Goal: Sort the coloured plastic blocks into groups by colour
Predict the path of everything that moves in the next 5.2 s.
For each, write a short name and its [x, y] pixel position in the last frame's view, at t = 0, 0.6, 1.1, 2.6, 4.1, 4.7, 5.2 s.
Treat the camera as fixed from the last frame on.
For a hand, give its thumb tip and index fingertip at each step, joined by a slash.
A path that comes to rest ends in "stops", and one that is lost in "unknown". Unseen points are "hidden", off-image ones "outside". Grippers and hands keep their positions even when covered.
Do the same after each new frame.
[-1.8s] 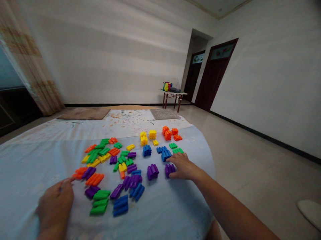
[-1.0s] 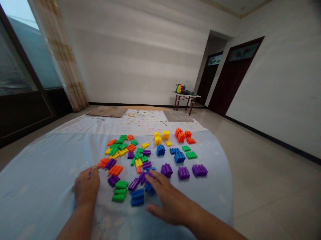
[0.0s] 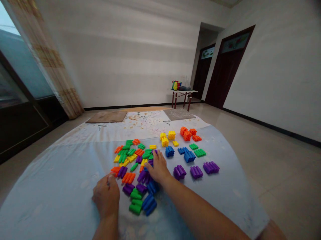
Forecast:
purple plastic block: [151, 163] [148, 161] [145, 159] [173, 164] hidden [179, 168] [179, 168]
left hand: [110, 177]/[111, 176] [110, 178]/[112, 176] [107, 179]/[111, 177] [115, 177]/[117, 181] [115, 178]/[119, 181] stops
right hand: [145, 166]/[151, 154] [142, 166]/[144, 157] [146, 161]/[144, 157] [177, 173]/[169, 158] [168, 181]/[159, 164] [150, 182]/[144, 177] [152, 214]/[144, 202]

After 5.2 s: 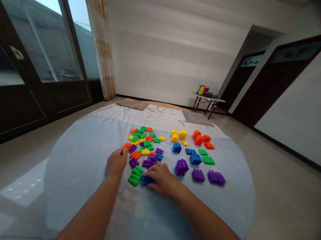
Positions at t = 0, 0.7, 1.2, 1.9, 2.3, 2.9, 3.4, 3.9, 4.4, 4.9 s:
blue plastic block: [146, 180] [150, 176] [155, 166] [177, 144] stops
blue plastic block: [161, 171] [161, 171] [161, 171] [161, 171] [161, 171] [155, 179] [156, 175] [161, 162] [179, 141] [178, 142]
right hand: [147, 189]/[143, 177] [145, 185]/[147, 169] [155, 176]/[154, 156] [179, 148]/[175, 139] [168, 164]/[163, 150] [151, 177]/[155, 169] [149, 184]/[153, 169] [163, 169]/[155, 160] [182, 144]/[176, 138] [180, 144]/[175, 137]

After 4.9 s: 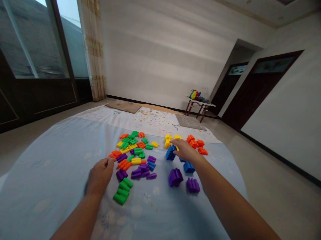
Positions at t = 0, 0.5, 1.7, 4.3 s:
green plastic block: [126, 185] hidden [144, 183] [200, 161]
right hand: [175, 151]/[169, 143] [113, 211]/[111, 195] [141, 189]/[138, 176] [205, 165]/[197, 153]

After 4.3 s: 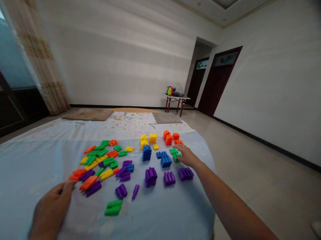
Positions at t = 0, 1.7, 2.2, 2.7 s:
green plastic block: [113, 208] [179, 153] [179, 156] [179, 156]
right hand: [179, 157]/[172, 147] [182, 154]/[174, 144] [186, 158]/[177, 149] [147, 173]/[139, 167]

